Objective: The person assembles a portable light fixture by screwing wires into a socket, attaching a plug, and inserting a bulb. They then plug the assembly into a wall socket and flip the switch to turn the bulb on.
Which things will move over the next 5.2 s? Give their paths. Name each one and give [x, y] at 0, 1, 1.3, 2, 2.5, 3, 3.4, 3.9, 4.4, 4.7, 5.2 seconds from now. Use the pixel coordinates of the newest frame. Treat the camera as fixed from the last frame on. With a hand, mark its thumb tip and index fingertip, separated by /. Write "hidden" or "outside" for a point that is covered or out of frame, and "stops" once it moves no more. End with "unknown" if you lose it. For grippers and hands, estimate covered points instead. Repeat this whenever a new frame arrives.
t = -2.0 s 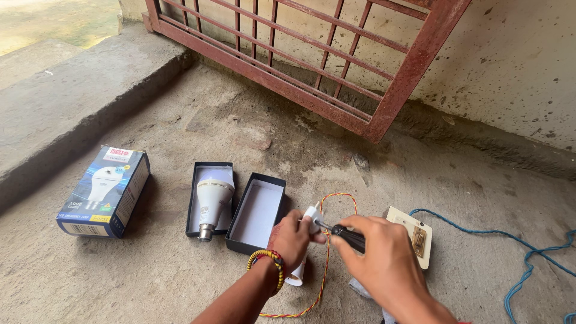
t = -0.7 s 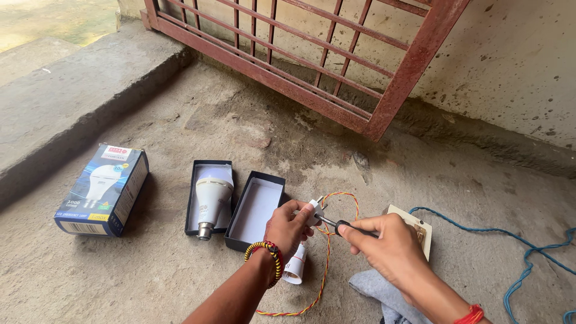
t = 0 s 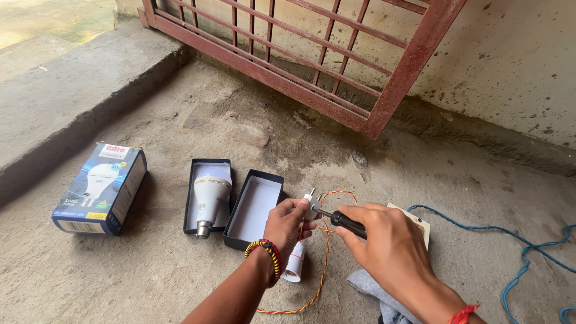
white two-pin plug: [311, 207] [313, 209] [314, 210] [308, 213] [315, 214] [328, 221] [334, 220] [333, 219] [329, 214] [326, 217] [301, 211]
black-handled screwdriver: [347, 222] [347, 217] [328, 221] [318, 223] [357, 257] [324, 268] stops
twisted red and yellow wire: [326, 261] [327, 262] [327, 262] [328, 260] [330, 258] [326, 264] [327, 263] [327, 261] [326, 261] [328, 261] [327, 232]
left hand: [306, 201]/[311, 207] [326, 225]/[314, 199] [326, 225]/[314, 199] [317, 230]/[309, 204] [319, 232]/[315, 203] [334, 237]/[331, 208] [332, 228]/[331, 207] [331, 227]/[331, 206] [322, 219]/[331, 217] [326, 218]/[331, 228] [298, 203]/[305, 219]
right hand: [339, 231]/[343, 210] [356, 227]/[356, 201] [349, 229]/[339, 207] [337, 232]/[333, 204] [360, 264]/[365, 267] [336, 225]/[333, 221] [339, 224]/[336, 219] [337, 225]/[336, 218] [346, 218]/[346, 206] [339, 226]/[338, 217] [307, 256]/[316, 253]

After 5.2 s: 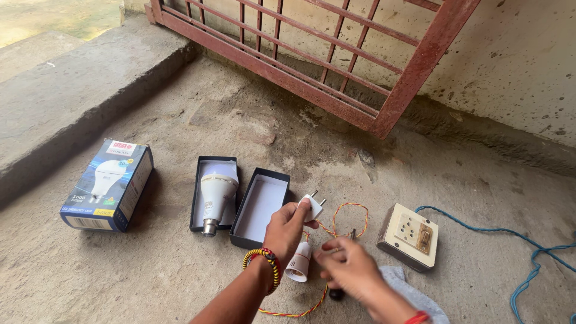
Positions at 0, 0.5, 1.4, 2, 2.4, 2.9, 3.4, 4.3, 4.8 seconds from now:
white two-pin plug: [311, 208] [304, 202] [309, 217] [298, 224] [309, 257] [308, 263] [308, 263] [313, 237] [307, 181]
white bulb holder: [300, 262] [297, 261] [361, 247] [338, 254] [320, 267] [323, 254] stops
twisted red and yellow wire: [337, 229] [336, 231] [342, 259] [339, 222] [338, 230] [326, 231] [310, 234] [313, 260] [331, 218]
left hand: [308, 200]/[314, 216] [302, 198]/[308, 205] [310, 223]/[298, 216] [311, 236]/[303, 231] [306, 267]/[294, 255] [288, 213]/[269, 228] [290, 237]/[278, 226] [300, 255]/[297, 240] [299, 196]/[302, 199]
right hand: [315, 253]/[324, 250] [297, 261]/[317, 250] [352, 250]/[352, 235] [333, 249]/[332, 250] [317, 271]/[332, 264] [328, 239]/[331, 235] [306, 263]/[319, 240] [314, 249]/[326, 242] [327, 253]/[322, 218]

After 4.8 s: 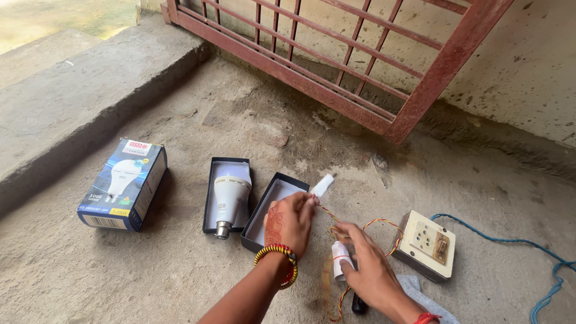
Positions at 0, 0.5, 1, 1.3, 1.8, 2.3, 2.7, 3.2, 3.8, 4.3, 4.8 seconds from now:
white two-pin plug: [322, 186] [377, 197] [432, 211] [439, 220] [452, 211] [482, 202] [470, 198] [459, 211] [438, 233] [428, 230] [427, 227]
black-handled screwdriver: [359, 302] [359, 302] [359, 302] [359, 302] [359, 302] [359, 302] [378, 257] [405, 307] [396, 318] stops
twisted red and yellow wire: [347, 225] [354, 276] [398, 250] [391, 230] [378, 226] [385, 220] [388, 215] [381, 221] [371, 229] [360, 224] [358, 222]
left hand: [314, 201]/[316, 205] [371, 200]/[363, 201] [411, 210]/[398, 209] [383, 234]/[377, 202] [357, 265]/[340, 227] [353, 248]/[342, 228] [372, 289]/[358, 270] outside/[373, 309] [432, 243]/[409, 221] [425, 210]/[426, 219] [421, 208]/[422, 216]
right hand: [341, 260]/[337, 224] [371, 213]/[373, 180] [422, 217]/[437, 210] [432, 221]/[441, 220] [449, 204]/[450, 207] [486, 198]/[486, 202] [475, 194]/[473, 198] [463, 211]/[462, 209] [443, 237]/[452, 228] [465, 266]/[468, 226] [463, 294]/[453, 244]

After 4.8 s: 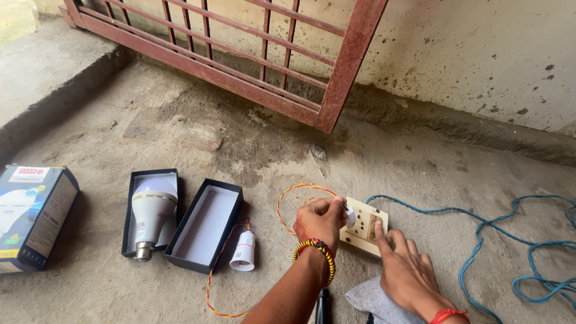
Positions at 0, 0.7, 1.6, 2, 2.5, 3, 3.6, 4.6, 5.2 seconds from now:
white two-pin plug: [348, 215] [368, 219] [369, 222] [364, 223] [363, 226] stops
white bulb holder: [244, 251] [244, 251] [244, 251] [244, 251] [244, 251] [244, 251] [244, 251] [262, 232] [227, 205]
twisted red and yellow wire: [284, 221] [290, 222] [297, 218] [293, 215] [295, 216] [317, 204] [292, 269] [308, 206] [294, 231]
left hand: [341, 198]/[345, 205] [357, 203]/[359, 211] [343, 217]/[344, 217] [340, 220]/[342, 221] [337, 220]/[338, 223] [332, 219]/[329, 223] [263, 221]/[262, 224] [246, 217]/[250, 230] [211, 205]/[226, 216]
right hand: [391, 273]/[380, 226] [362, 230]/[366, 208] [373, 226]/[375, 211] [368, 228]/[369, 215] [367, 229]/[368, 215] [369, 232]/[368, 217] [293, 245]/[299, 239] [242, 241]/[263, 226] [183, 191]/[189, 191]

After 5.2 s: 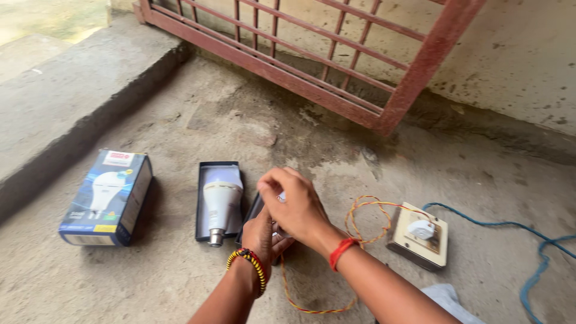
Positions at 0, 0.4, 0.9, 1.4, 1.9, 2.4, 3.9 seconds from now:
white bulb holder: [281, 200] [283, 213] [286, 227] [286, 229] [287, 233] [334, 231] [335, 235]
white LED bulb: [220, 205] [220, 205] [215, 213] [214, 188] [310, 194] [398, 286] [381, 294]
twisted red and yellow wire: [356, 229] [355, 229] [351, 232] [353, 239] [349, 276] [361, 290] [362, 221]
left hand: [273, 198]/[284, 210] [254, 216]/[264, 219] [263, 225]/[266, 230] [262, 222]/[269, 232] [274, 217]/[277, 228] [322, 219]/[335, 226] [331, 226]/[340, 230]
right hand: [261, 184]/[263, 185] [229, 204]/[202, 186] [218, 209]/[202, 207] [213, 199]/[192, 193] [293, 195]/[311, 180] [372, 285]/[381, 280] [375, 274]/[367, 275]

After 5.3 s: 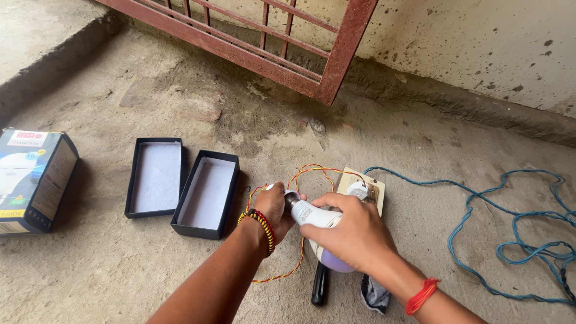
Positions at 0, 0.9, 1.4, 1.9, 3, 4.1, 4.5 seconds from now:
white bulb holder: [284, 194] [283, 192] [286, 192] [278, 181] [271, 181] stops
white LED bulb: [322, 229] [321, 224] [325, 234] [320, 210] [307, 204] [288, 218] [289, 219]
twisted red and yellow wire: [311, 178] [310, 177] [311, 177] [307, 173] [306, 169] [305, 192] [305, 192]
left hand: [279, 182]/[290, 189] [277, 181]/[287, 185] [279, 182]/[290, 188] [270, 172]/[283, 176] [258, 168]/[273, 175] [267, 180]/[272, 188] [262, 180]/[266, 189]
right hand: [304, 230]/[313, 208] [303, 233]/[314, 208] [309, 216]/[307, 221] [306, 193]/[316, 192] [295, 204]/[310, 192] [274, 225]/[291, 215] [275, 228]/[296, 215]

